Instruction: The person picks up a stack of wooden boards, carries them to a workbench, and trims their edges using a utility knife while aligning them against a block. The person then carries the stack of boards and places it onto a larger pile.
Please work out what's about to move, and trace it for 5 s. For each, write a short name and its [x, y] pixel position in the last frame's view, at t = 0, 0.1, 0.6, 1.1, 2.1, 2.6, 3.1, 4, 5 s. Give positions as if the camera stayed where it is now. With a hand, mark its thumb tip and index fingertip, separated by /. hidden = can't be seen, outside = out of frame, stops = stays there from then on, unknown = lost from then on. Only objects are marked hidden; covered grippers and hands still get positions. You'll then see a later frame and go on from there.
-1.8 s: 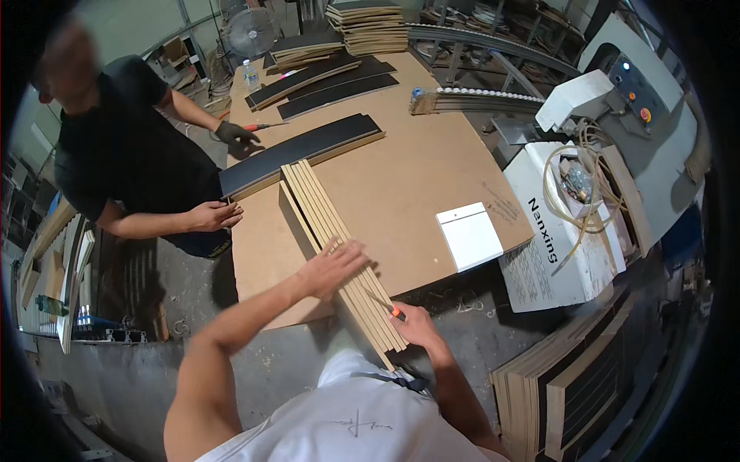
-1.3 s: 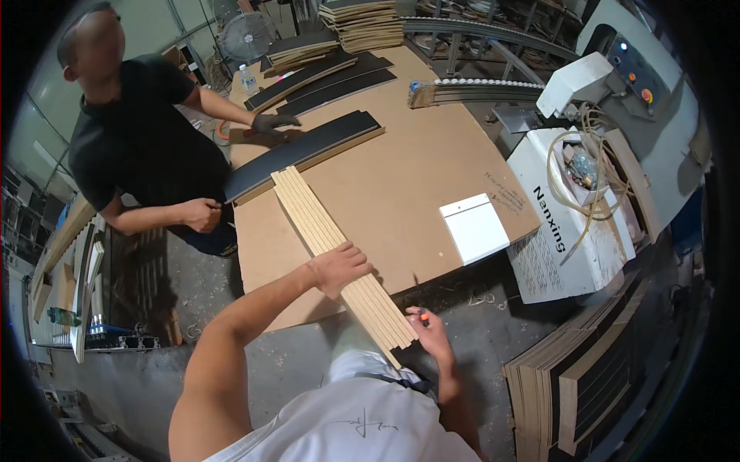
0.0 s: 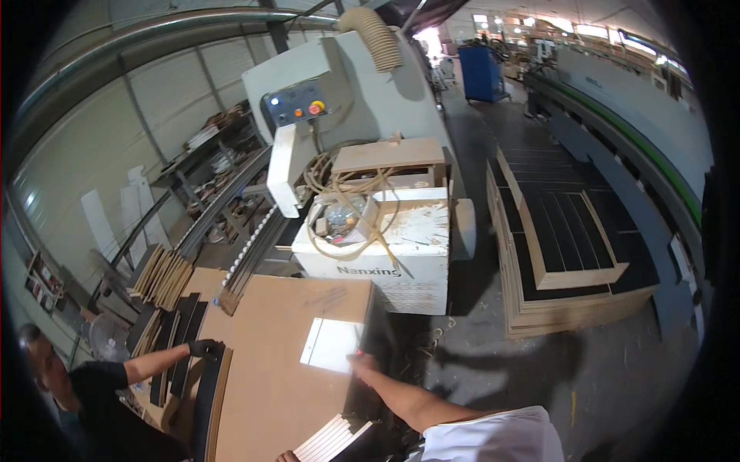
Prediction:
stack of black boards with light wood edges: [306, 453] [306, 456] outside outside outside outside stops
orange and black utility knife: [358, 350] [357, 350] [383, 374] [445, 374] [429, 390] [423, 378] [419, 378] [420, 373] [390, 337]
white square block: [332, 344] [332, 344] [348, 363] [396, 382] [381, 405] [382, 404] [382, 405] [387, 401] [359, 329]
left hand: outside/[289, 454] outside/[290, 453] outside/[291, 455] outside/[294, 453] outside/[299, 446] [343, 460]/[307, 439] [341, 459]/[309, 440] [341, 459]/[309, 441] [347, 451]/[318, 434]
right hand: [346, 360]/[355, 365] [344, 357]/[359, 360] [366, 374]/[375, 373] [434, 382]/[430, 376] [415, 400]/[417, 387] [416, 393]/[410, 384] [413, 392]/[409, 385] [416, 388]/[412, 379] [379, 343]/[379, 342]

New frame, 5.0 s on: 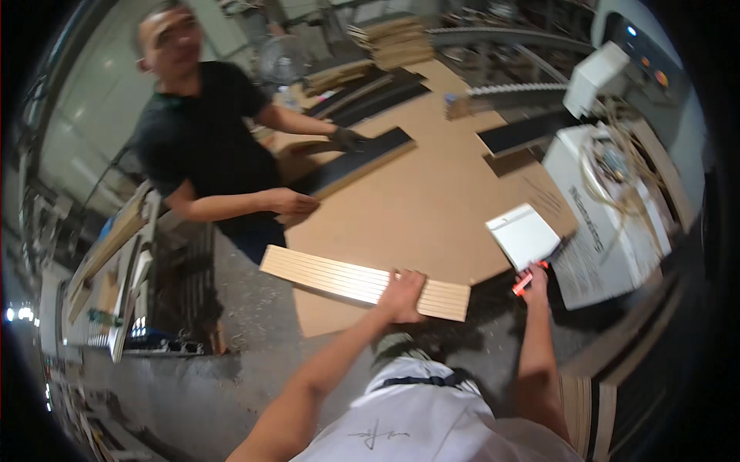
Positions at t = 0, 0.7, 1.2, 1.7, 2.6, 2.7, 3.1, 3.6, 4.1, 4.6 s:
stack of black boards with light wood edges: [361, 284] [365, 296] [371, 304] [374, 303] [391, 305] stops
orange and black utility knife: [539, 269] [464, 345] [438, 308] [424, 334] [410, 359] [410, 354] [414, 336] [418, 329] [417, 332] [422, 327]
white square block: [524, 237] [497, 224] stops
left hand: [425, 315]/[422, 279] [411, 327]/[410, 292] [416, 328]/[413, 293] [416, 329]/[414, 293] [407, 330]/[409, 292] stops
right hand: [529, 264]/[529, 263] [472, 337]/[469, 340] [449, 298]/[440, 304] [455, 310]/[448, 315] [431, 357]/[426, 353] [432, 352]/[428, 348] [439, 330]/[435, 326] [441, 322]/[435, 320] [439, 320]/[430, 324] [444, 313]/[436, 315]

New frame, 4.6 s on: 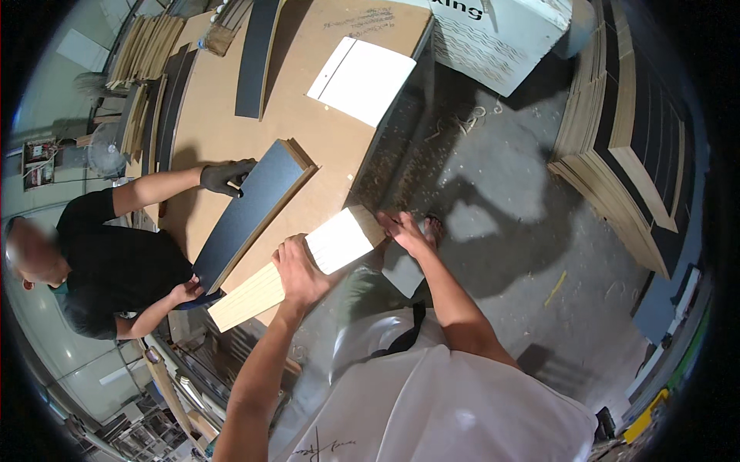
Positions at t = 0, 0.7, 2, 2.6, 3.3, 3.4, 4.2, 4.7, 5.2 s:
stack of black boards with light wood edges: [297, 270] [294, 272] [290, 277] [281, 278] [315, 263] [287, 282] [327, 284] [384, 285] [514, 294]
orange and black utility knife: [391, 222] [380, 211] [400, 252] [313, 145] stops
left hand: [337, 270]/[306, 237] [339, 271]/[307, 236] [341, 271]/[309, 238] [351, 263]/[320, 231] [211, 314]/[214, 308] [218, 308]/[224, 298] [224, 290]/[234, 282] [276, 222]/[294, 219] [472, 201]/[474, 206]
right hand: [378, 215]/[378, 217] [372, 202]/[366, 209] [390, 233]/[393, 233] [349, 108]/[355, 95] [399, 177]/[385, 181] [405, 178]/[388, 182] [450, 242]/[441, 243] [503, 306]/[491, 299] [553, 342]/[544, 337]

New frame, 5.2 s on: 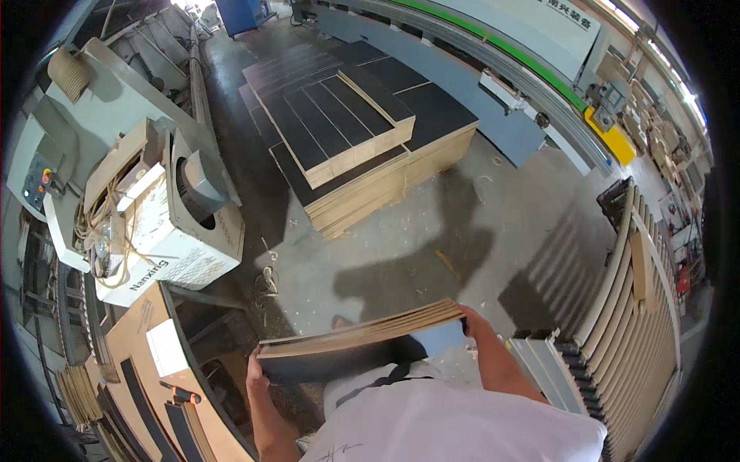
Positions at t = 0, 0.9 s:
stack of black boards with light wood edges: [362, 344] [446, 214]
left hand: [257, 350]/[269, 348] [389, 154]/[387, 162]
right hand: [454, 303]/[446, 311] [521, 269]/[510, 265]

